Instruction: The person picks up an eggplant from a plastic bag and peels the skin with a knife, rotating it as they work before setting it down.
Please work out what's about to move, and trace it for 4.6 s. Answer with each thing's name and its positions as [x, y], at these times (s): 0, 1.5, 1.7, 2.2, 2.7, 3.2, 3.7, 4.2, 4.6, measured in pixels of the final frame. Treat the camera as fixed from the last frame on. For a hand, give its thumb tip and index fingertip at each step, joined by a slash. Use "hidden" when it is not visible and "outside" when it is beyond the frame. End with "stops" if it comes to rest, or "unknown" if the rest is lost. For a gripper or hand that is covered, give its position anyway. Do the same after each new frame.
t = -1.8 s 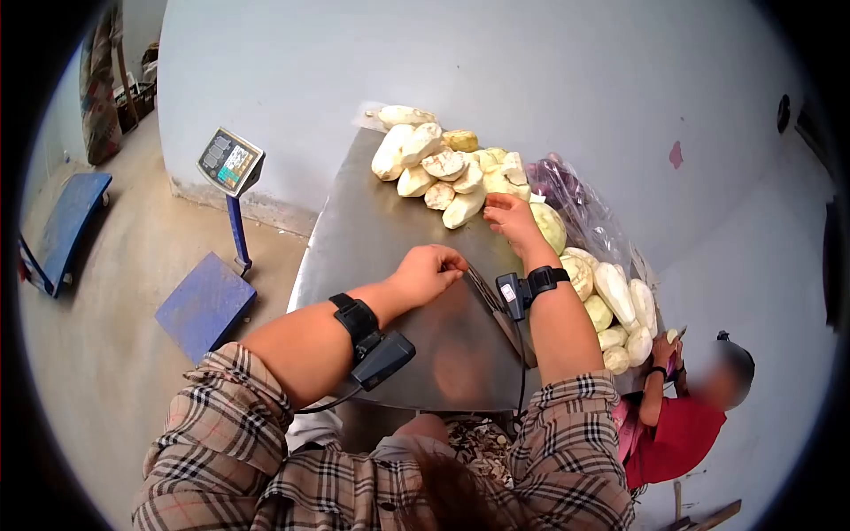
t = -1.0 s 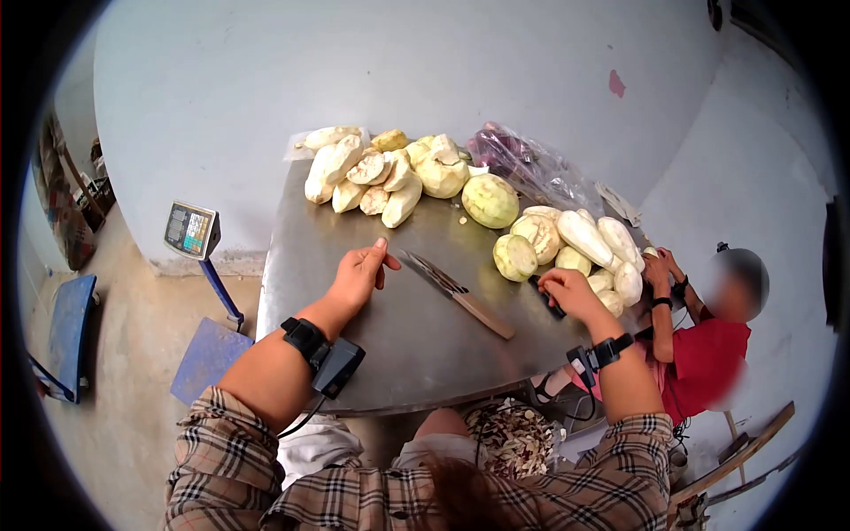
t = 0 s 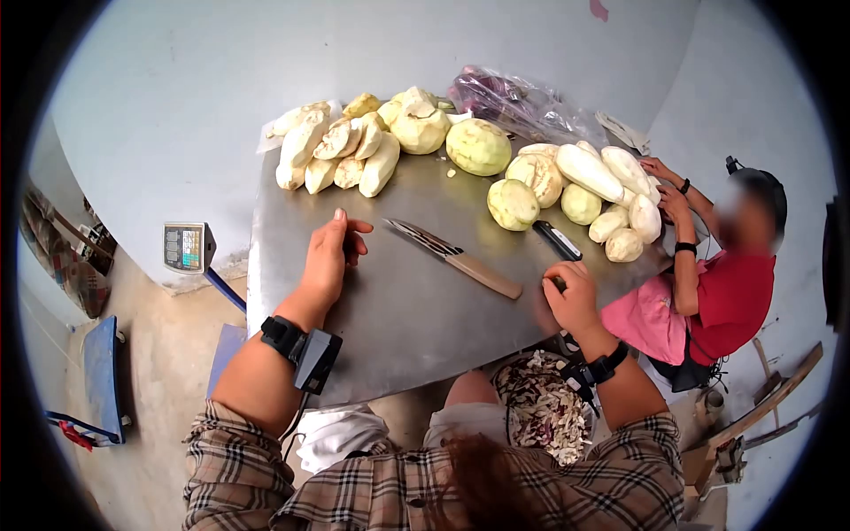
clear plastic bag of eggplants: [521, 106] [521, 106] [521, 106] [521, 106] [521, 106] [510, 90] [514, 102] [514, 119] [505, 108]
left hand: [343, 210]/[367, 231] [358, 220]/[362, 224] [361, 227]/[365, 223] [361, 236]/[367, 228] [366, 254]/[370, 249] [379, 261]/[385, 245] [372, 226]/[373, 208] stops
right hand: [549, 281]/[550, 277] [556, 276]/[555, 267] [553, 275]/[553, 274] [553, 273]/[551, 272] [518, 120]/[515, 118] [561, 89]/[560, 92] [572, 101]/[573, 102] [568, 131]/[569, 135] [534, 131]/[533, 135]

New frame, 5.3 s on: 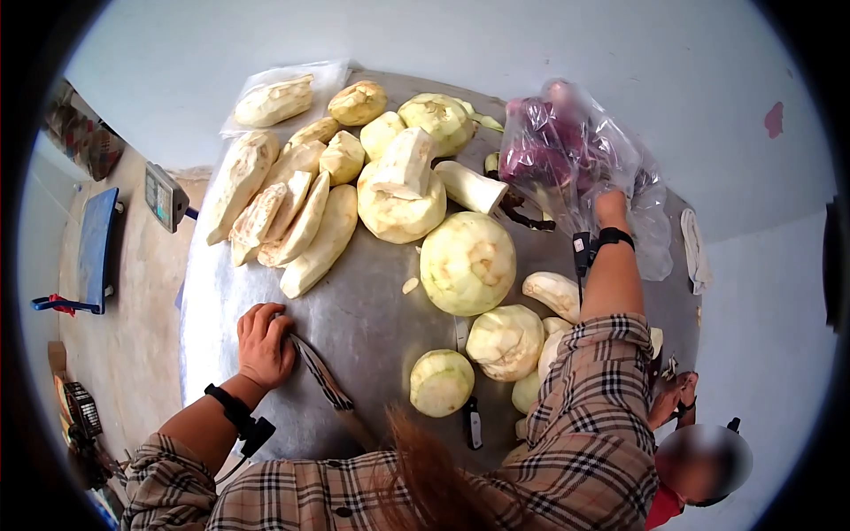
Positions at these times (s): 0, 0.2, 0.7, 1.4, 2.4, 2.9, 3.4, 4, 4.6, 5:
curved purple eggplant: hidden hidden hidden [596, 152] [649, 268] [292, 419] [272, 409] [280, 442] [272, 445] [253, 427]
kitchen knife with wooden handle: [340, 402] [340, 402] [340, 402] [340, 402] [340, 402] [340, 402] [340, 402] [364, 392] [367, 382] [363, 376]
clear plastic bag of eggplants: [578, 159] [576, 156] [574, 157] [571, 164] [560, 210] stops
left hand: [284, 342]/[289, 324] [284, 343]/[289, 324] [284, 342]/[289, 323] [284, 343]/[286, 324] [287, 347]/[284, 328] [248, 328]/[253, 301] [264, 420]/[260, 377] [284, 455]/[288, 450] [278, 454]/[269, 438] [245, 440]/[248, 400]
right hand: [598, 188]/[601, 185] [593, 198]/[602, 197] [587, 188]/[592, 191] [579, 198]/[577, 201] [664, 321]/[717, 273] [299, 441]/[306, 403] [334, 412]/[360, 392] [369, 419]/[385, 412] [372, 411]/[388, 398] [350, 407]/[360, 394]

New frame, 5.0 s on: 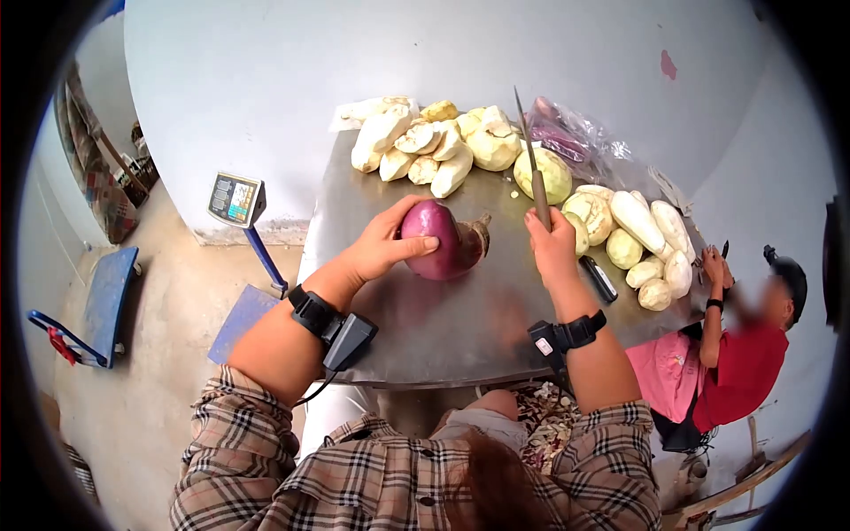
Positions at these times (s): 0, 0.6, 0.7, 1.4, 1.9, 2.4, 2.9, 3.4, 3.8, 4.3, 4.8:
curved purple eggplant: [441, 244] [437, 254] [429, 254] [428, 239] [443, 232] [457, 230] [461, 228] [461, 230] [446, 230] [440, 228] [439, 226]
kitchen knife with wooden handle: [534, 166] [480, 175] [480, 176] [495, 180] [498, 182] [501, 179] [500, 179] [503, 179] [501, 184] [492, 183] [482, 183]
left hand: [437, 245]/[439, 208] [397, 263]/[410, 207] [338, 226]/[342, 187] [299, 364]/[295, 367] [298, 368]/[293, 369] [306, 385]/[305, 385] [304, 387]/[302, 385] [312, 367]/[316, 367] [295, 387]/[301, 384] [321, 380]/[325, 376] [290, 443]/[293, 437]
right hand: [526, 217]/[526, 217] [486, 228]/[483, 221] [487, 228]/[485, 221] [490, 220]/[487, 220] [495, 218]/[493, 222] [497, 216]/[492, 215] [498, 215]/[493, 215] [501, 218]/[494, 217] [497, 218]/[491, 218] [490, 217]/[486, 222] [485, 219]/[487, 229]

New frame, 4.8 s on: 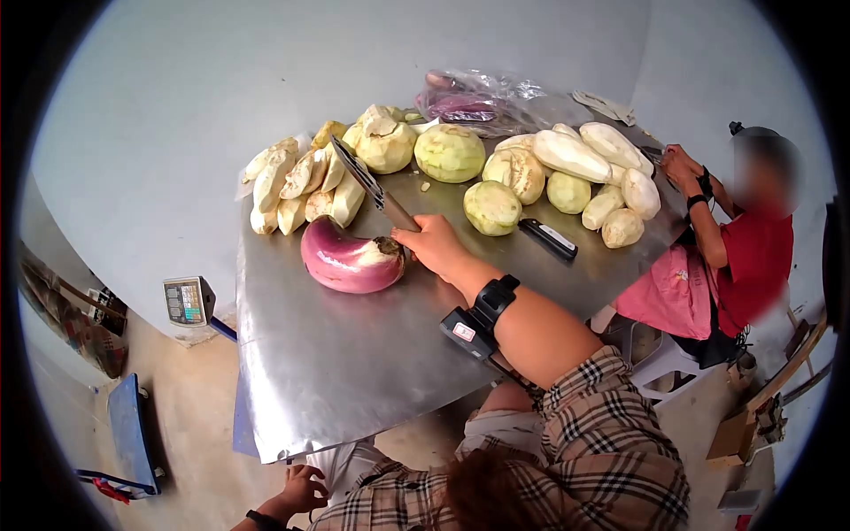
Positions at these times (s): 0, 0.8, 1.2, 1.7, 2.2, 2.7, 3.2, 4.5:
curved purple eggplant: [349, 262] [314, 302] [319, 304] [325, 308] [335, 306] [332, 314] [344, 326] [341, 326]
kitchen knife with wooden handle: [377, 195] [380, 194] [380, 193] [381, 194] [395, 204] [404, 220] [424, 252] [413, 239]
left hand: [324, 502]/[325, 497] [260, 473]/[259, 461] [179, 385]/[168, 362] [272, 453]/[276, 425] [287, 442]/[287, 440] [293, 418]/[290, 417] [295, 407]/[293, 407] [317, 464]/[319, 464]

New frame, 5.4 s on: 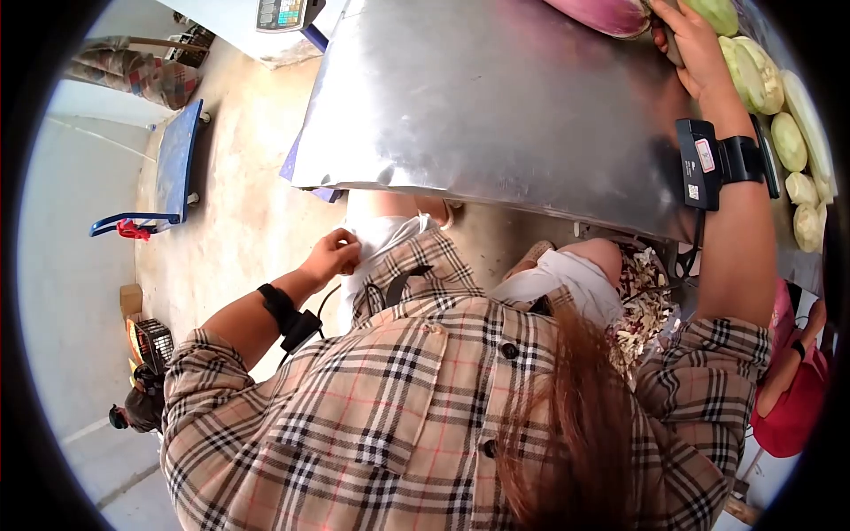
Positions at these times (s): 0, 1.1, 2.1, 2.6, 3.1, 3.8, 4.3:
curved purple eggplant: [602, 12] [609, 20] [635, 15] outside outside outside outside
kitchen knife with wooden handle: [669, 29] [668, 41] outside outside outside outside outside
left hand: [358, 245]/[357, 245] [339, 268]/[346, 270] [446, 3]/outside outside outside outside outside

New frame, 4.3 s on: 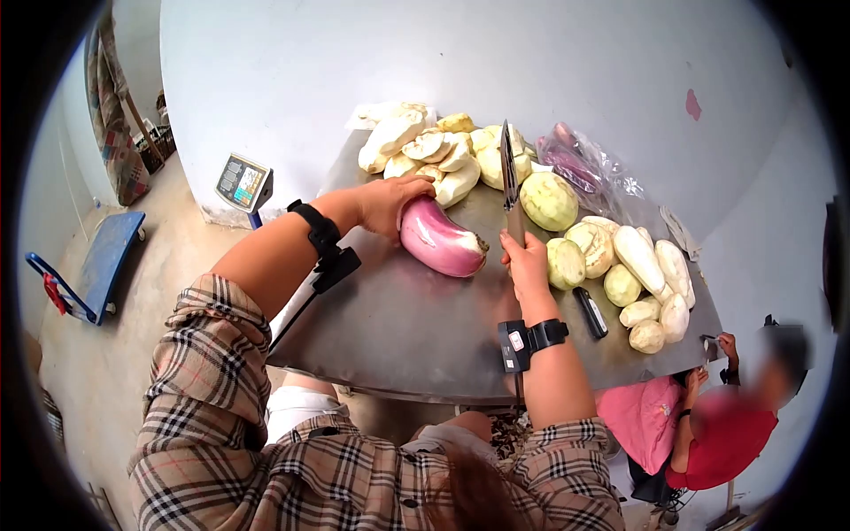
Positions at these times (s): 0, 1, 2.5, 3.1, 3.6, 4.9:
curved purple eggplant: [438, 240] [443, 264] [433, 285] stops
kitchen knife with wooden handle: [511, 196] [496, 213] [435, 313] [421, 322] [438, 315] [426, 313]
left hand: [396, 242]/[435, 194] [430, 307]/[419, 247] [411, 334]/[400, 277] [414, 326]/[401, 271] [423, 328]/[407, 281] [422, 336]/[413, 288]
right hand: [501, 233]/[500, 239] [509, 253]/[512, 257] [456, 359]/[477, 349] [448, 375]/[467, 357] [459, 365]/[479, 347] [448, 363]/[473, 357]

